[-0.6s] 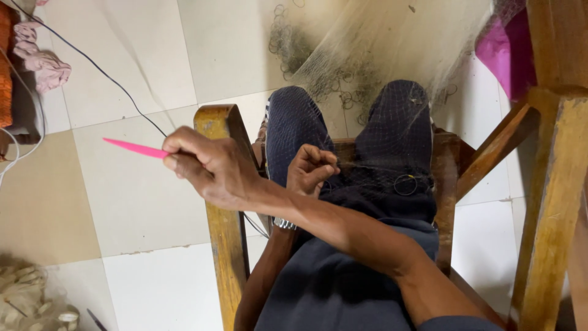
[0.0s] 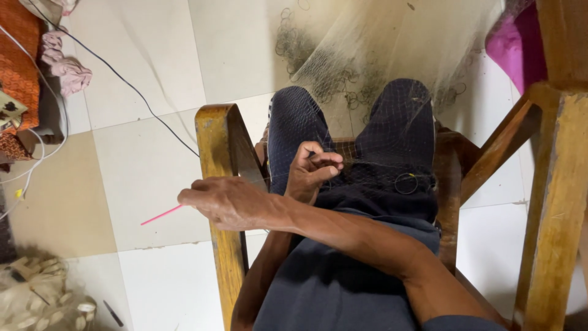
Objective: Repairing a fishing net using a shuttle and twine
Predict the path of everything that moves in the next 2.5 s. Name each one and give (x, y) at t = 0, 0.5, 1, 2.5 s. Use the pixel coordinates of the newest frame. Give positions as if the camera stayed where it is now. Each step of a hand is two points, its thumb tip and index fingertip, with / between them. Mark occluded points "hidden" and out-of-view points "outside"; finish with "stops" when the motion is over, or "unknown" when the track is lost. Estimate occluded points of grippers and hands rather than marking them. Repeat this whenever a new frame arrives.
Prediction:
pink netting shuttle: (176, 208) (163, 182) (364, 142) (336, 175)
left hand: (336, 170)/(320, 152) (328, 162)/(317, 155) (336, 161)/(330, 152) (338, 153)/(333, 145)
right hand: (200, 200)/(176, 199) (195, 183)/(169, 180) (370, 142)/(359, 141) (324, 176)/(327, 176)

